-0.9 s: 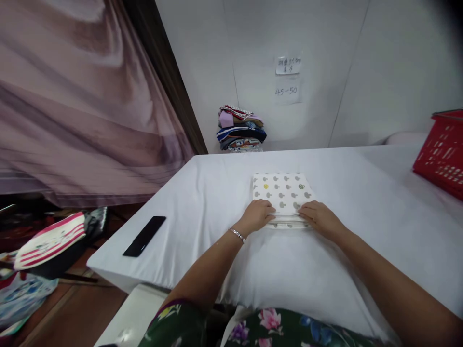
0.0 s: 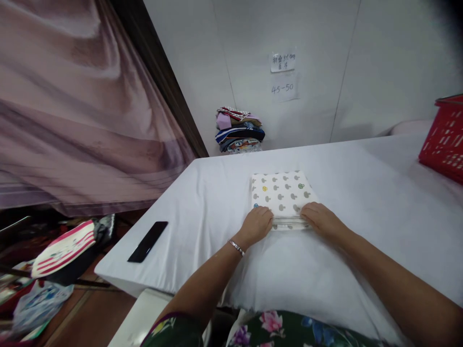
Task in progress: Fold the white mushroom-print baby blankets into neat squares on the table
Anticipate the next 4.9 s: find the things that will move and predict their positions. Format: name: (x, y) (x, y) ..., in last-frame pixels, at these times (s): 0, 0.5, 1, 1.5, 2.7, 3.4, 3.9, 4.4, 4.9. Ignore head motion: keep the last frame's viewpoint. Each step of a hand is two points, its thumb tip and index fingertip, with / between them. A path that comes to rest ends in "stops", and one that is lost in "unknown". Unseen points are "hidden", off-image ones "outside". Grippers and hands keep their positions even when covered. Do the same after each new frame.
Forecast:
left hand: (271, 219)/(272, 220) (271, 225)/(272, 224) (271, 219)/(273, 219) (274, 221)/(278, 219) (284, 221)/(287, 221) (283, 217)/(285, 219) (287, 224)/(288, 221) (279, 223)/(283, 220) (279, 224)/(283, 221)

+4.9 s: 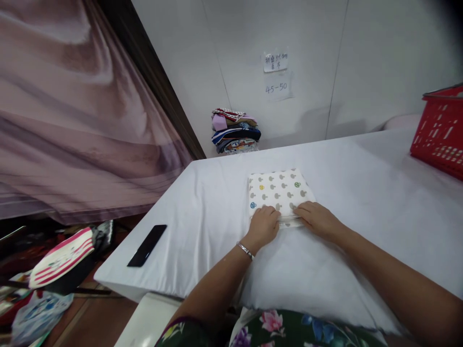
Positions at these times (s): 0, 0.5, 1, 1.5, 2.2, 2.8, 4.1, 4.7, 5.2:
left hand: (277, 222)/(281, 218) (267, 224)/(270, 219) (259, 226)/(265, 219) (249, 222)/(256, 217) (250, 223)/(254, 222) (250, 223)/(254, 221) (251, 227)/(252, 221) (252, 230)/(259, 221) (261, 223)/(261, 226)

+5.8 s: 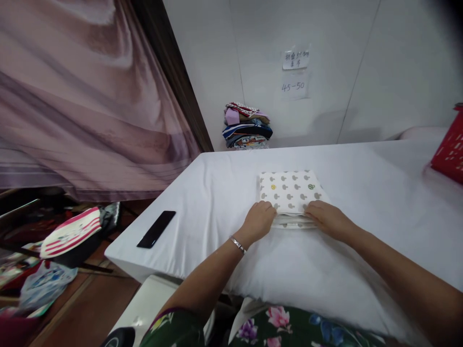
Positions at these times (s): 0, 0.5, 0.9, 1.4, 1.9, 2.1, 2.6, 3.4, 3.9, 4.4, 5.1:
left hand: (273, 213)/(272, 217) (277, 226)/(277, 221) (269, 224)/(277, 219) (274, 224)/(277, 218) (275, 227)/(277, 225) (285, 218)/(282, 213) (294, 226)/(289, 206) (284, 188)/(275, 178) (282, 188)/(276, 178) (282, 182)/(278, 174) (263, 203)/(263, 203)
right hand: (308, 212)/(310, 221) (313, 223)/(305, 220) (321, 222)/(308, 217) (323, 220)/(305, 213) (327, 227)/(310, 219) (326, 228)/(310, 217) (305, 194)/(300, 178) (300, 197)/(302, 187) (285, 189)/(286, 179) (286, 187)/(287, 178) (279, 193)/(278, 185)

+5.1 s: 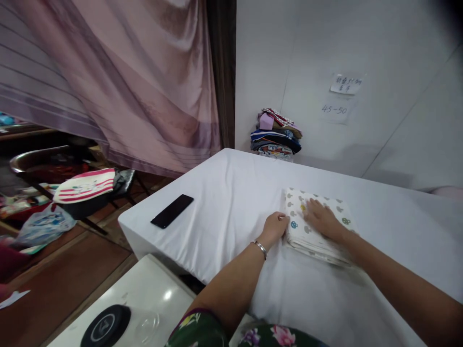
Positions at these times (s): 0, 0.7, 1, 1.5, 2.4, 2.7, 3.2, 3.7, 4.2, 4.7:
folded white mushroom-print blanket: (318, 226) (314, 225) (313, 225) (323, 227) (310, 218) (314, 219) (317, 219) stops
left hand: (289, 219)/(287, 218) (292, 226)/(287, 214) (290, 227)/(286, 215) (294, 232)/(285, 215) (279, 190)/(274, 186) (276, 214)/(277, 214) (284, 225)/(283, 229) (284, 227)/(288, 229) (283, 223)/(286, 226) (283, 223)/(280, 220)
right hand: (306, 213)/(305, 204) (292, 195)/(292, 189) (289, 197)/(290, 190) (326, 203)/(326, 198) (352, 227)/(348, 224) (355, 233)/(354, 226) (326, 232)/(320, 231) (291, 232)/(296, 237) (294, 230)/(297, 234) (295, 229)/(300, 233)

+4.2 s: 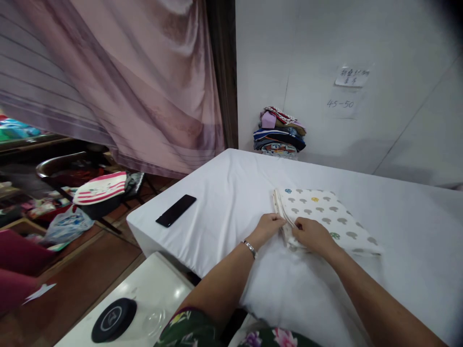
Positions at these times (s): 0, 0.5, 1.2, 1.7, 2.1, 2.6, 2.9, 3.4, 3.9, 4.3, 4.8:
folded white mushroom-print blanket: (323, 218) (322, 218) (322, 217) (318, 219) (319, 217) (319, 216) (320, 217) (318, 216) (315, 217) (312, 218) (308, 220)
right hand: (295, 229)/(299, 234) (297, 228)/(302, 232) (287, 231)/(289, 232) (293, 209)/(291, 213) (279, 203)/(283, 206) (282, 204)/(284, 208) (285, 205)/(285, 207) (280, 203)/(280, 207) (279, 195)/(280, 198) stops

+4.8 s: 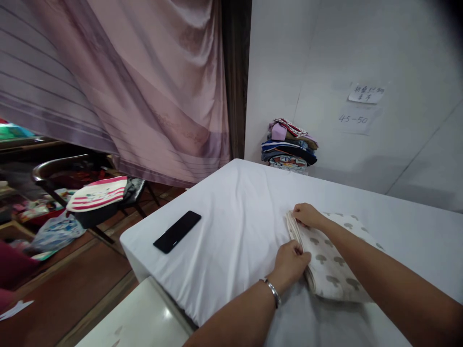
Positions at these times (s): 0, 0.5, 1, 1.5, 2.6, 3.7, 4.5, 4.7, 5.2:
folded white mushroom-print blanket: (337, 255) (333, 258) (330, 259) (327, 255) (344, 256) (391, 270) (405, 267) (402, 266) (404, 270)
left hand: (307, 255)/(303, 259) (308, 256)/(303, 259) (307, 256)/(304, 258) (303, 255)/(301, 257) (301, 251)/(297, 251) (390, 323)/(379, 319) (335, 245)/(341, 250) (336, 245)/(338, 252) (338, 246)/(340, 249)
right hand: (294, 215)/(295, 219) (290, 212)/(292, 213) (282, 207)/(284, 203) (284, 207)/(283, 206) (310, 231)/(307, 215) (414, 238)/(410, 228) (410, 306)/(393, 303) (417, 315)/(388, 298) (432, 317)/(397, 290)

